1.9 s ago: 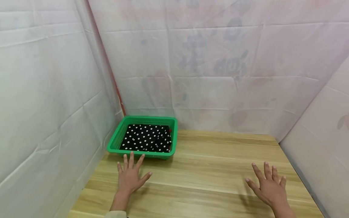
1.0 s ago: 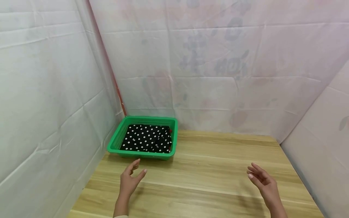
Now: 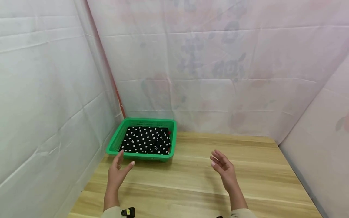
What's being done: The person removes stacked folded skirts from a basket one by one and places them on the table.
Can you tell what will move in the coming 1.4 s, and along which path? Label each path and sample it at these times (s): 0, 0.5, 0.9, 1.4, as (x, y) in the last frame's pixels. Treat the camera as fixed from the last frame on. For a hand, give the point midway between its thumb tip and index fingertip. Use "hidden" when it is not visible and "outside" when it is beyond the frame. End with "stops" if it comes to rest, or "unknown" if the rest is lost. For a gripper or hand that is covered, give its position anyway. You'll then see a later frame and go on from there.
left hand: (130, 158) (126, 150) (127, 144) (130, 138)
right hand: (218, 159) (195, 151) (179, 143) (165, 140)

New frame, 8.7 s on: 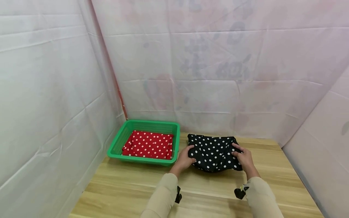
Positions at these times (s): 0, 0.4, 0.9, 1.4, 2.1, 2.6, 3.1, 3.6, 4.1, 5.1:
left hand: (198, 154) (198, 155) (198, 158) (199, 159) (198, 161) (192, 160) (181, 158) (170, 156) (158, 153) (139, 144)
right hand: (238, 150) (235, 150) (240, 155) (243, 154) (240, 159) (233, 162) (221, 163) (210, 162) (197, 158) (178, 148)

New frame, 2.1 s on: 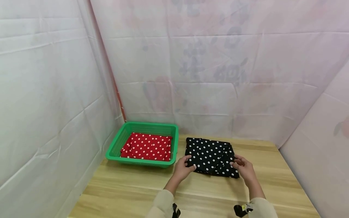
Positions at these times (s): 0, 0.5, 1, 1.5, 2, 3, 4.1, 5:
left hand: (197, 163) (191, 161) (179, 160) (168, 158) (157, 154) (137, 146) (132, 145) (135, 151)
right hand: (238, 160) (231, 164) (219, 165) (208, 163) (195, 159) (177, 149) (164, 150) (162, 154)

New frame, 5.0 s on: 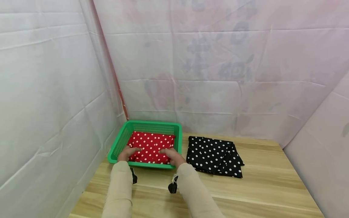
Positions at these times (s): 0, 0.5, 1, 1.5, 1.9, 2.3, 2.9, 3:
red polka-dot folded skirt: (151, 148) (150, 147) (151, 147) (151, 148) (151, 148) (152, 148) (155, 141) (155, 140)
right hand: (164, 153) (166, 149) (165, 148) (164, 146) (165, 147) (168, 146) (173, 139) (174, 139)

